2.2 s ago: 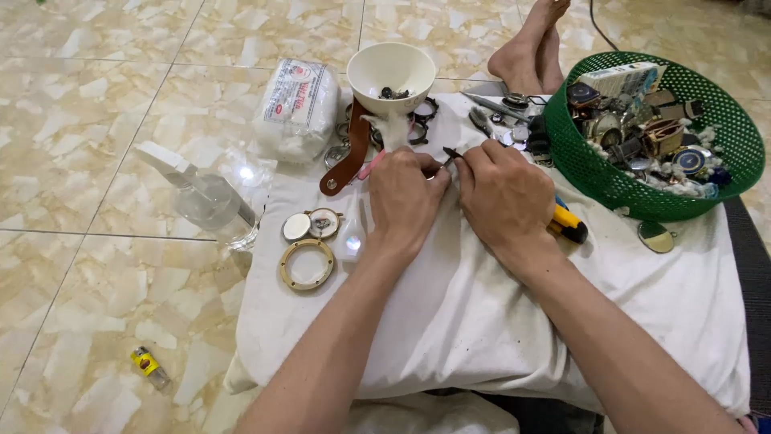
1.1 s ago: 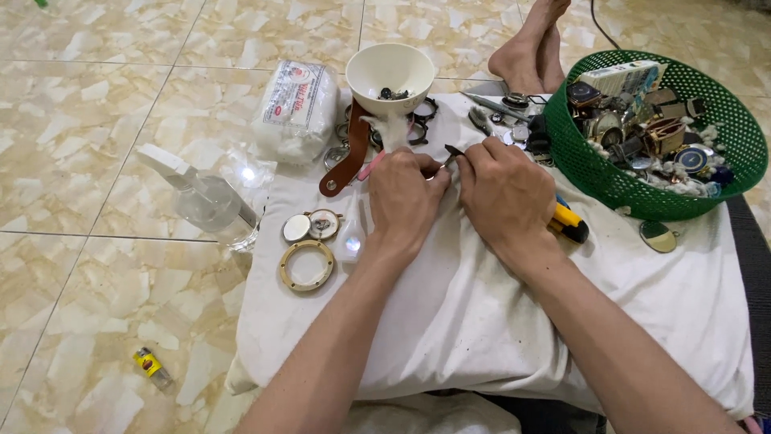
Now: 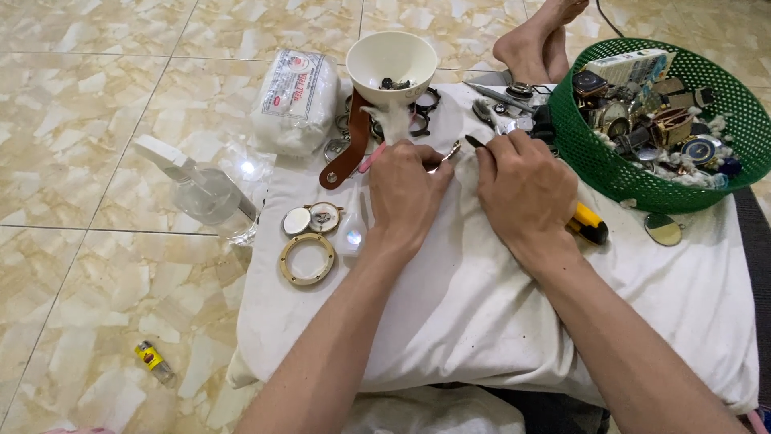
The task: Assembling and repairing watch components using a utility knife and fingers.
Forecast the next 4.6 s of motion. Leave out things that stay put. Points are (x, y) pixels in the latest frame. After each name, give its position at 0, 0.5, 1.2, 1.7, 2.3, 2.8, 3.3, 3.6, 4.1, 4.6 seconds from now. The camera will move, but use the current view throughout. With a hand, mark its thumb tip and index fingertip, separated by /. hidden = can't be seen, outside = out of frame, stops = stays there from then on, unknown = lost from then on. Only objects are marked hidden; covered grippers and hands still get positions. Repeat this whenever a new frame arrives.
yellow utility knife: (582, 216) (578, 215) (565, 209) stops
right hand: (481, 146)/(492, 152) (474, 152)/(488, 156) (457, 158)/(470, 163) (457, 154)/(466, 159) (454, 154)/(465, 160) (454, 151)/(465, 156) (458, 146)/(468, 153) stops

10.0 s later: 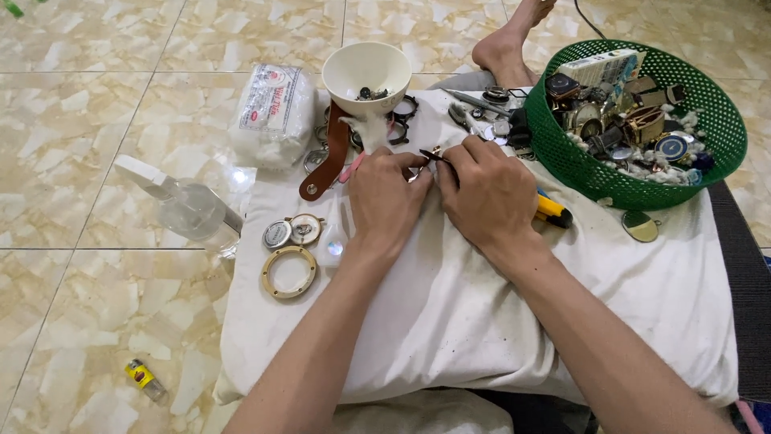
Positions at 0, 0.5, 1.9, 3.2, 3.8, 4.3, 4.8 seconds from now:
yellow utility knife: (545, 206) (548, 207) (547, 210) (498, 204) stops
right hand: (440, 157)/(449, 159) (443, 155)/(449, 158) (444, 153)/(453, 154) (486, 154)/(487, 157) (507, 171)/(517, 167) (504, 174)/(508, 168) (498, 176)/(500, 170)

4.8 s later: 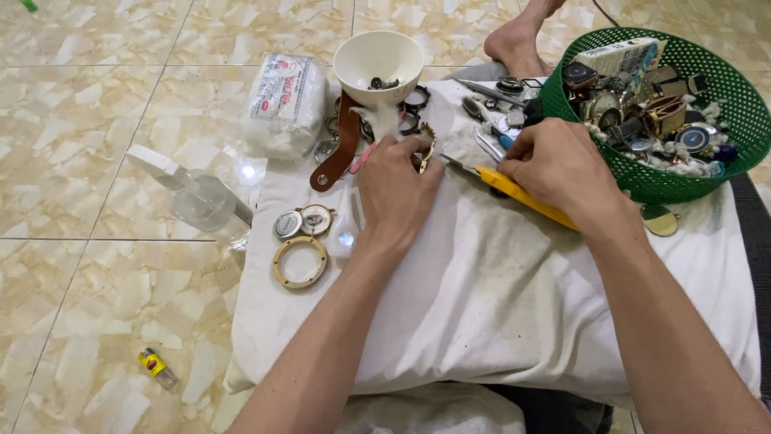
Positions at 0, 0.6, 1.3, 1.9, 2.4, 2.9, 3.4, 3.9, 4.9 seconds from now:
gold metal watch case: (428, 148) (429, 147) (437, 148) stops
metal tweezers: (493, 148) (511, 142) (485, 142) (482, 148) (483, 150) (480, 149) (484, 140) (482, 149) (479, 151)
right hand: (508, 169)/(511, 162) (532, 146)/(532, 146) (494, 146)/(495, 146) (492, 148)/(493, 153) (492, 151)/(490, 154) (490, 150)/(487, 151) (494, 141)/(494, 143) (490, 153)/(488, 152) (486, 159)/(478, 149)

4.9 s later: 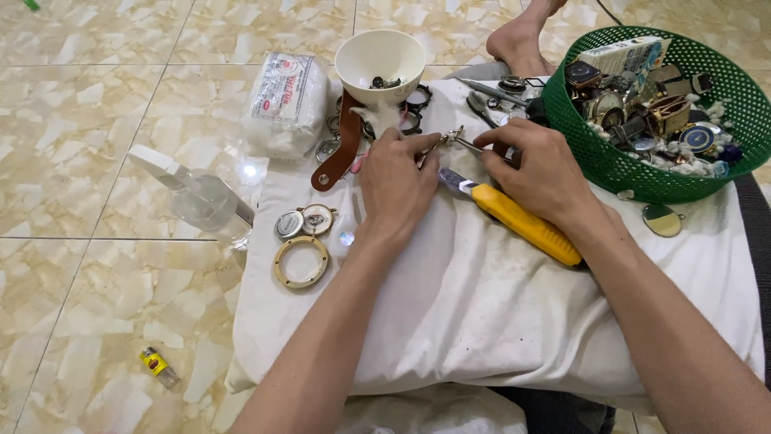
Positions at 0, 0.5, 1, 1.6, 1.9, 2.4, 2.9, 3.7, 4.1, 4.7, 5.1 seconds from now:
metal tweezers: (481, 149) (485, 151) (492, 155) (494, 147) (496, 137) (476, 142) (473, 143) (470, 148) (466, 150) (468, 150) (474, 144)
right hand: (488, 157)/(480, 147) (494, 154)/(490, 145) (501, 159)/(501, 157) (501, 153)/(502, 150) (507, 146)/(505, 143) (478, 149)/(481, 147) (477, 147)/(478, 146) (474, 148)/(473, 149) (472, 150)/(471, 154) (474, 149)/(471, 153) (480, 145)/(478, 147)

